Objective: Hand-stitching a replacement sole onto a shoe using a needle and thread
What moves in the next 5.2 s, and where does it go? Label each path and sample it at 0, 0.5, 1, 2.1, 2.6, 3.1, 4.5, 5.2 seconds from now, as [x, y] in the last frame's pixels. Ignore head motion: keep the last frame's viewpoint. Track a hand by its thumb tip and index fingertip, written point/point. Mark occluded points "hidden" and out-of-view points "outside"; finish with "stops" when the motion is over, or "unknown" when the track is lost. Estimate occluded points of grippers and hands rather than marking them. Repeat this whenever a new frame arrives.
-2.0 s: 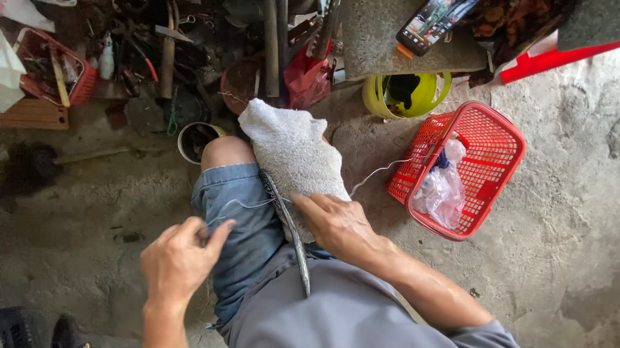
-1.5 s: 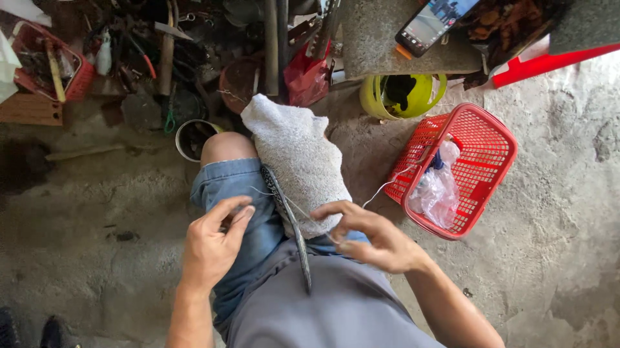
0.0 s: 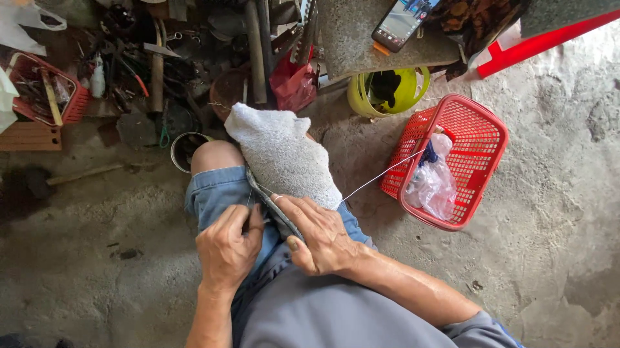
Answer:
black shoe sole with white stitching: [276, 209] [311, 195] [319, 189] [294, 190] [292, 188] [288, 212] [284, 219] [288, 214]
stitching awl with wooden handle: [248, 213] [265, 205] [278, 197] [170, 236] [257, 202] [259, 212] [260, 218] [274, 221]
white sewing thread: [373, 180] [381, 166] [281, 178] [210, 201] [253, 185] [217, 204] [217, 207] [220, 211]
left hand: [255, 207]/[247, 229] [267, 192]/[262, 195] [276, 181]/[278, 173] [173, 230]/[173, 220] [257, 194]/[256, 191] [260, 207]/[266, 193] [255, 215]/[267, 198] [265, 219]/[274, 196]
right hand: [289, 239]/[276, 199] [364, 222]/[334, 187] [372, 204]/[345, 174] [346, 216]/[326, 178] [342, 219]/[329, 179] [328, 263]/[319, 201] [308, 251]/[304, 227] [303, 294]/[312, 213]

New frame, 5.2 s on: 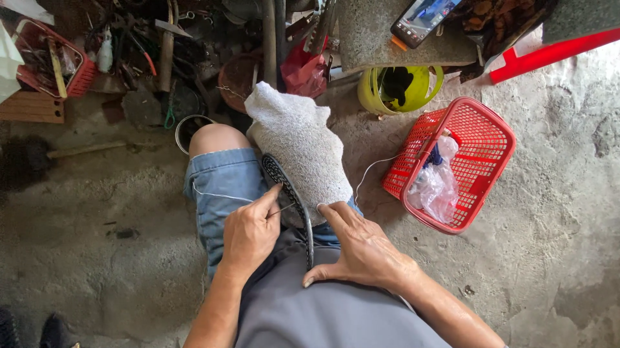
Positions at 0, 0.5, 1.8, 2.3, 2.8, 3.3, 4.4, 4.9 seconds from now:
black shoe sole with white stitching: [294, 204] [300, 202] [305, 217] [300, 221] [352, 210] [376, 201] [357, 203] [374, 183]
stitching awl with wooden handle: [279, 211] [291, 215] [252, 234] [246, 236] [276, 233] hidden hidden hidden
white sewing thread: [228, 196] [237, 197] [208, 209] [201, 209] [298, 208] [310, 198] [302, 211] [280, 183]
left hand: [271, 208]/[281, 185] [284, 208]/[290, 184] [238, 196]/[255, 209] [225, 194]/[238, 218] [274, 202]/[289, 209] [286, 216]/[293, 220] [287, 204]/[294, 202] [231, 193]/[223, 173]
right hand: [305, 285]/[319, 205] [306, 279]/[327, 236] [369, 226]/[360, 239] [373, 302]/[337, 230] [315, 237]/[323, 215] [338, 194]/[340, 214] [337, 202]/[337, 221] [361, 178]/[360, 196]

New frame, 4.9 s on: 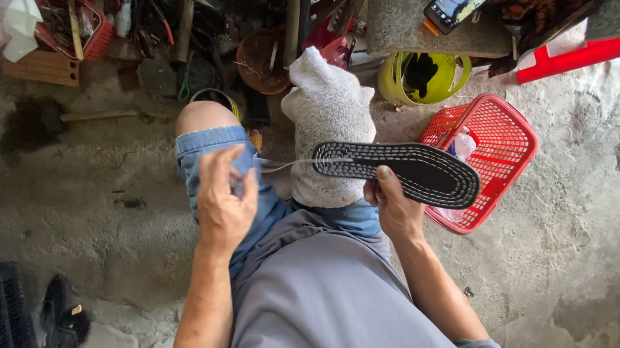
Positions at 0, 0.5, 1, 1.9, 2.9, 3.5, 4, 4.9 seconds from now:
black shoe sole with white stitching: [395, 170] [383, 160] [380, 156] [380, 157] [338, 168] [304, 184] [282, 196] [245, 229]
stitching awl with wooden handle: hidden [283, 160] [319, 169] [336, 153] [304, 148] [281, 150] [266, 164] [236, 194]
white sewing thread: [295, 162] [323, 146] [323, 146] [323, 146] [323, 146] [323, 146] [401, 137] [247, 205]
left hand: [247, 168]/[241, 145] [276, 182]/[283, 151] [308, 190]/[319, 171] [320, 176]/[336, 159] [283, 171]/[303, 148] [262, 171]/[284, 147] [253, 174]/[267, 161] [220, 204]/[232, 200]
right hand: [382, 164]/[379, 183] [367, 160]/[361, 182] [368, 158]/[364, 173] [367, 162]/[368, 158] [331, 173]/[338, 157] [306, 186]/[302, 151] [342, 187]/[337, 173] [291, 232]/[291, 238]

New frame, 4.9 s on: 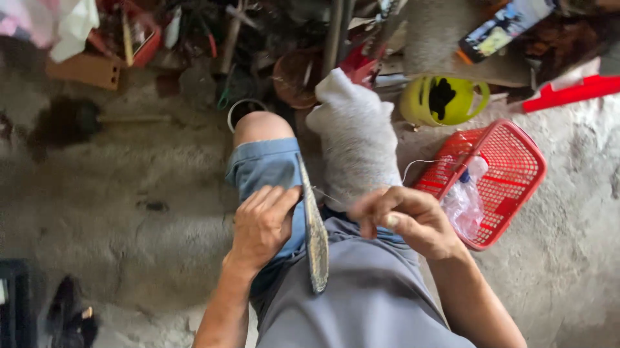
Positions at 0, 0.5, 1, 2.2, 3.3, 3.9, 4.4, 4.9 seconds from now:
black shoe sole with white stitching: [313, 222] [313, 226] [331, 210] [348, 220] [355, 186] [343, 192] [350, 171] [350, 184]
stitching awl with wooden handle: [306, 189] [306, 195] hidden [350, 182] [310, 170] [332, 182] [329, 163] [322, 171]
white sewing thread: [329, 196] [320, 196] [363, 171] [368, 176] [337, 162] [452, 161] [455, 177] [463, 178]
left hand: [291, 198]/[301, 195] [291, 202]/[302, 200] [314, 186]/[325, 186] [335, 188]/[346, 184] [337, 175]/[303, 177] [340, 172]/[339, 144] [331, 169]/[334, 162] [330, 172]/[333, 151]
right hand: [384, 218]/[378, 226] [321, 204]/[312, 184] [351, 170]/[355, 134] [377, 178]/[373, 153] [374, 165]/[352, 157] [374, 215]/[375, 218] [379, 211]/[381, 172] [369, 197]/[366, 171]

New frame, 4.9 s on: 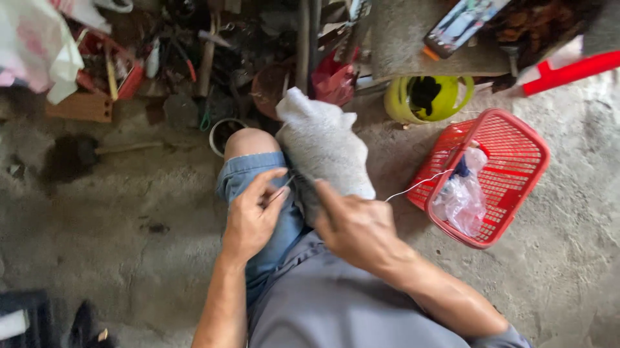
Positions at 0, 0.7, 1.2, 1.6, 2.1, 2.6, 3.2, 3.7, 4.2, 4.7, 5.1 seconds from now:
black shoe sole with white stitching: [306, 201] [296, 207] [296, 207] [293, 208] [330, 194] [343, 191] [336, 186] [296, 207] [297, 205] [301, 205] [319, 186]
stitching awl with wooden handle: [276, 191] [247, 196] [261, 196] [262, 189] [300, 195] [309, 183] [307, 181] [230, 221] [284, 204] [291, 199] [302, 191]
white sewing thread: [407, 189] [311, 183] [317, 193] [371, 182] [396, 172] [315, 169] [308, 179] [265, 191] [239, 198] stops
left hand: [285, 192]/[285, 171] [260, 182]/[250, 166] [276, 185]/[274, 179] [274, 180]/[270, 170] [294, 185]/[302, 178] [310, 171]/[314, 163] [306, 189]/[306, 190] [236, 211]/[239, 211] [286, 189]/[282, 165] [290, 188]/[293, 184] [303, 182]/[306, 177]
right hand: [319, 215]/[313, 189] [342, 204]/[341, 205] [349, 232]/[347, 237] [308, 227]/[281, 194] [326, 223]/[346, 182] [335, 216]/[365, 176] [335, 214]/[359, 181] [377, 218]/[370, 198] [326, 185]/[321, 167] [325, 263]/[327, 243] [341, 220]/[343, 178]

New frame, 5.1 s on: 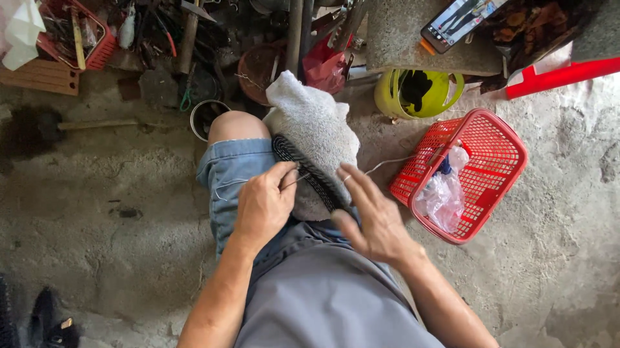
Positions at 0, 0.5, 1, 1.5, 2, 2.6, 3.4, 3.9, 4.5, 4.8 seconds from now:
black shoe sole with white stitching: [312, 178] [321, 183] [324, 177] [327, 175] [325, 177] [323, 181] [324, 177] [351, 165] [355, 163] [356, 164]
stitching awl with wooden handle: [294, 182] [301, 184] [305, 191] [312, 197] [313, 197] [308, 196] [298, 186] [230, 196] [312, 169] [317, 164]
white sewing thread: [231, 184] [239, 181] [249, 181] [254, 182] [257, 184] [261, 184] [260, 186] [261, 160] [255, 158] [255, 158]
left hand: [295, 172]/[298, 167] [300, 178]/[304, 169] [303, 185]/[307, 176] [308, 185]/[311, 171] [308, 184]/[311, 168] [303, 187]/[307, 172] [306, 190]/[312, 179] [242, 180]/[243, 169] [298, 192]/[311, 172] [300, 186]/[318, 168]
right hand: [335, 215]/[339, 171] [331, 253]/[350, 184] [360, 196]/[347, 165] [368, 191]/[361, 198] [361, 200]/[361, 207] [335, 232]/[349, 206] [332, 186]/[331, 174] [350, 171]/[352, 173] [362, 167]/[360, 165] [364, 168]/[362, 165]

